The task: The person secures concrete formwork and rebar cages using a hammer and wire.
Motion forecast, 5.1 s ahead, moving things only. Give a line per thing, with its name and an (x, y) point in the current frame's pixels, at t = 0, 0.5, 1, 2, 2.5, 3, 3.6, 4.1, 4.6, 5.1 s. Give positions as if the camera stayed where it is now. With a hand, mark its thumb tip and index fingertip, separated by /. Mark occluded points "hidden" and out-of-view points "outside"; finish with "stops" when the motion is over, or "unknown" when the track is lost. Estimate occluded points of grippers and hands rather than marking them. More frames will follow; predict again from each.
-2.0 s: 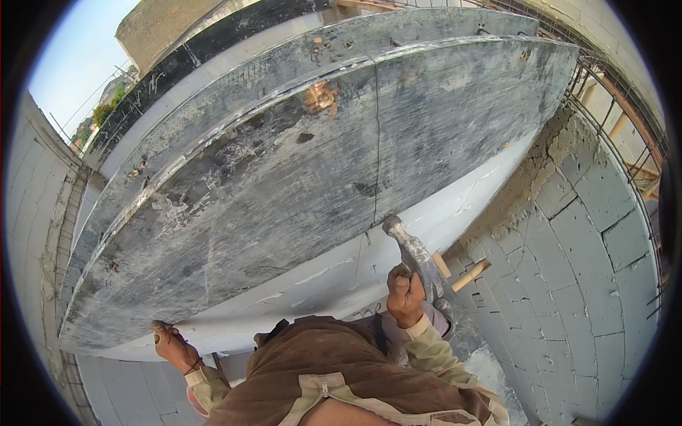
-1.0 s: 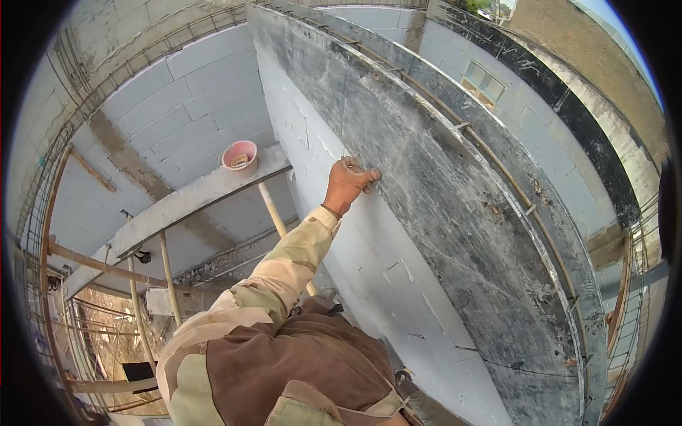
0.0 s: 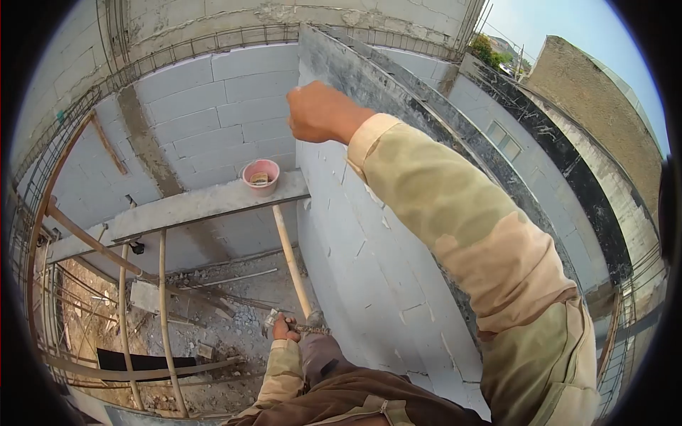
claw hammer: (290, 325) (273, 358) (266, 325) (265, 185) (248, 160) (240, 158) (240, 187) (243, 153) (193, 154) (174, 187)
pink bucket of nails: (261, 176) (261, 176) (261, 176) (261, 176) (261, 176) (261, 172) (267, 194) (248, 169) (200, 163) (174, 194)
left hand: (276, 314)/(282, 317) (261, 348)/(266, 348) (250, 315)/(253, 315) (262, 174)/(263, 179) (246, 152)/(248, 154) (246, 148)/(248, 150) (244, 179)/(245, 183) (240, 150)/(240, 152) (189, 152)/(189, 152) (167, 184)/(166, 185)
right hand: (305, 121)/(311, 117) (384, 71)/(390, 73) (396, 112)/(400, 113) (401, 158)/(405, 160) (399, 155)/(405, 157) (307, 147)/(311, 149) (279, 166)/(282, 169) (292, 160)/(294, 164) (278, 139)/(279, 143) (276, 140)/(277, 142)

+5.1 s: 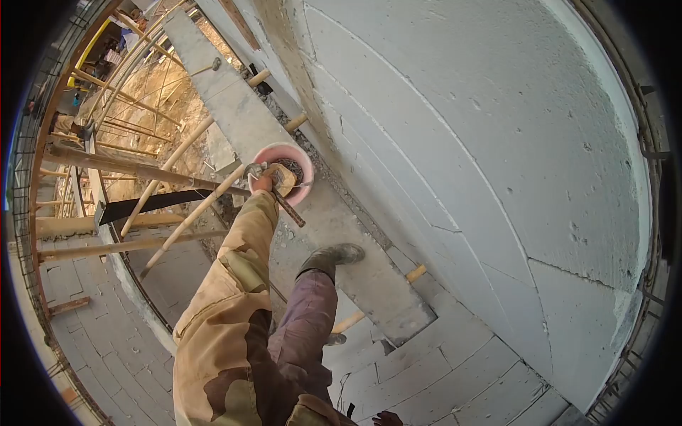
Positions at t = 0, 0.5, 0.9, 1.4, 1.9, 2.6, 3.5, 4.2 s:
claw hammer: (275, 194) (265, 195) (278, 225) (372, 357) (460, 409) outside outside outside
left hand: (270, 174)/(270, 171) (261, 179)/(263, 173) (283, 215)/(282, 210) (387, 354)/(386, 352) (439, 355)/(415, 360) outside unknown
right hand: (377, 415)/(379, 411) (394, 393)/(393, 391) (390, 379)/(392, 376) (359, 361)/(370, 343) (449, 410)/(431, 416) outside outside outside

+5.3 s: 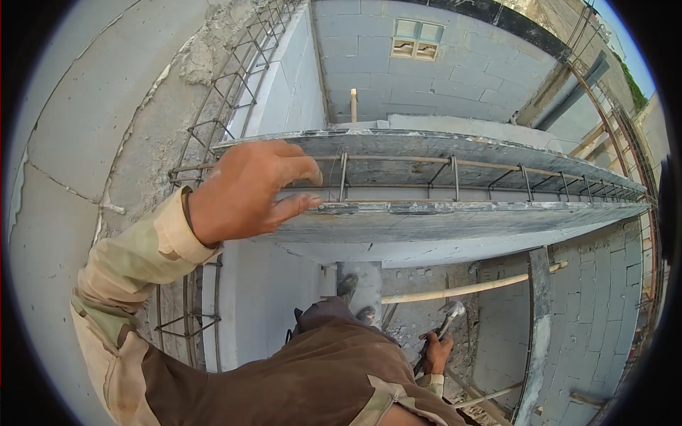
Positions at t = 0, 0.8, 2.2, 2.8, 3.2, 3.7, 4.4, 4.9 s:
claw hammer: (441, 331) hidden (423, 318) (424, 336) (427, 348) (479, 349) (483, 358) (486, 356)
thin tie wire: (331, 173) (331, 173) (332, 89) (261, 36) hidden hidden hidden hidden
steel nail: hidden hidden (259, 83) (383, 262) (444, 351) (461, 348) (470, 345) (482, 336)
left hand: (314, 201)/(307, 183) (302, 204)/(305, 187) (291, 48)/(309, 74) outside (462, 331)/(473, 325) (421, 343)/(426, 336) (478, 351)/(476, 349) (486, 326)/(481, 326)
right hand: (429, 334)/(431, 333) (411, 342)/(410, 342) (418, 325)/(417, 328) (417, 341)/(417, 346) (417, 351)/(416, 355) (469, 344)/(470, 346) (476, 349)/(475, 354) (484, 344)/(483, 345)

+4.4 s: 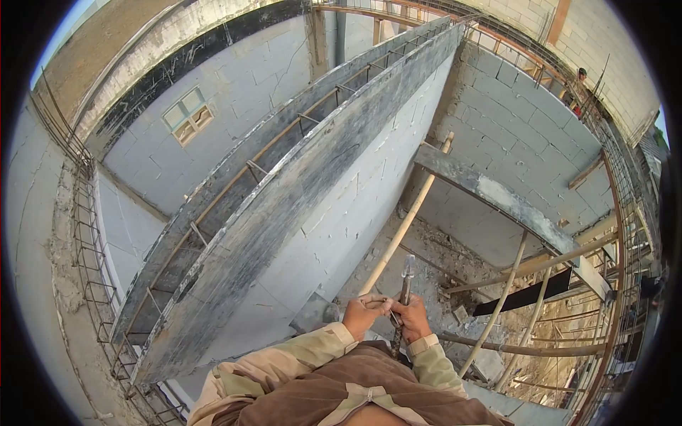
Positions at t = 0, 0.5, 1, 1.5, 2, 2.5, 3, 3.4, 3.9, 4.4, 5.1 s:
claw hammer: (404, 298) (403, 295) (382, 216) (363, 192) (364, 190) (364, 187) stops
steel nail: (378, 304) (384, 285) (356, 206) (344, 190) (345, 187) (346, 184) (342, 175) (346, 175) (353, 179) (359, 182) (350, 178)
left hand: (389, 300)/(390, 299) (379, 275)/(377, 279) (328, 204)/(334, 197) (322, 196)/(333, 191) (316, 201)/(324, 195) (325, 196)/(335, 193) (326, 189)/(335, 186) (326, 189)/(335, 187) (327, 190)/(337, 187) (324, 190)/(335, 188) (330, 197)/(336, 192)
right hand: (388, 300)/(393, 303) (390, 290)/(392, 291) (368, 212)/(370, 214) (351, 191)/(351, 193) (344, 187)/(344, 187) (354, 183)/(353, 185) (357, 178)/(354, 178) (359, 183)/(357, 182) (361, 187)/(360, 187) (364, 187)/(364, 190) (360, 186)/(359, 186)

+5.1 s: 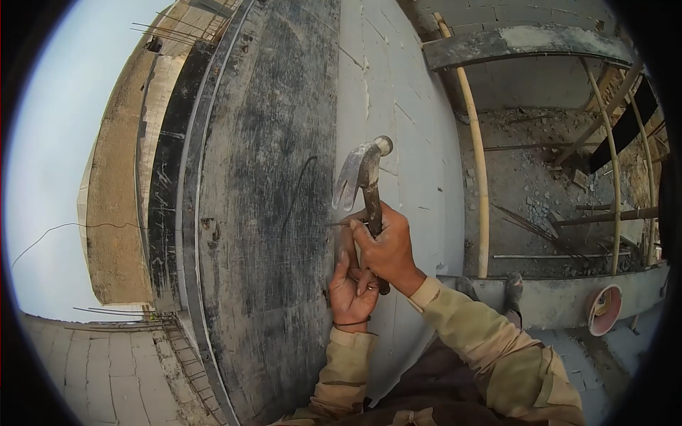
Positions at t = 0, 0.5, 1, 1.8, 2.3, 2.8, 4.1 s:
claw hammer: (372, 210) (361, 208) (388, 222) (415, 274) (400, 255) (413, 274) (451, 283)
left hand: (338, 256)/(346, 235) (328, 226)/(340, 203) (321, 225)/(336, 212) (321, 224)/(332, 214) (321, 224)/(331, 214) (320, 225)/(328, 207) (333, 229)/(337, 202)
right hand: (357, 224)/(358, 221) (344, 220)/(351, 219) (374, 242)/(386, 217) (413, 277)/(405, 279) (404, 263)/(401, 269) (392, 273)/(398, 277) (425, 278)/(411, 276)

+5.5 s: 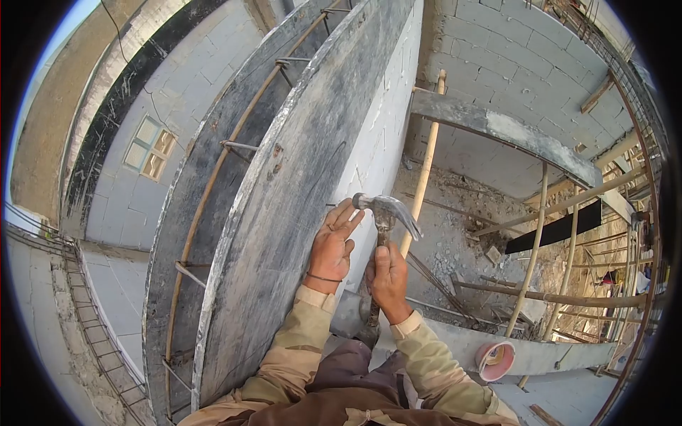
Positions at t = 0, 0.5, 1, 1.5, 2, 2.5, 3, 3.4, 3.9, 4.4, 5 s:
claw hammer: (382, 250) (368, 250) (398, 270) (392, 340) (371, 328) (370, 330) (362, 339) (357, 348) (355, 349) (356, 347) hidden
thin tie wire: (141, 85) (141, 85) (141, 85) (146, 84) (153, 82) (323, 159) (339, 209) (333, 210) (326, 223) hidden hidden
left hand: (351, 224)/(350, 202) (351, 226)/(350, 205) (357, 228)/(369, 219) (388, 294)/(394, 305) (354, 300)/(359, 308) (351, 304)/(354, 309) (343, 314)/(345, 320) (344, 320)/(345, 326) (341, 326)/(344, 331) (335, 321)/(340, 327) unknown
right hand: (375, 249)/(371, 262) (375, 252)/(368, 258) (393, 270)/(386, 278) (385, 335)/(388, 326) (141, 51)/(148, 61) (355, 164)/(354, 163) (346, 203)/(347, 210) (334, 207)/(337, 214) (325, 217)/(327, 220) (328, 209)/(333, 216) (330, 215)/(329, 221)

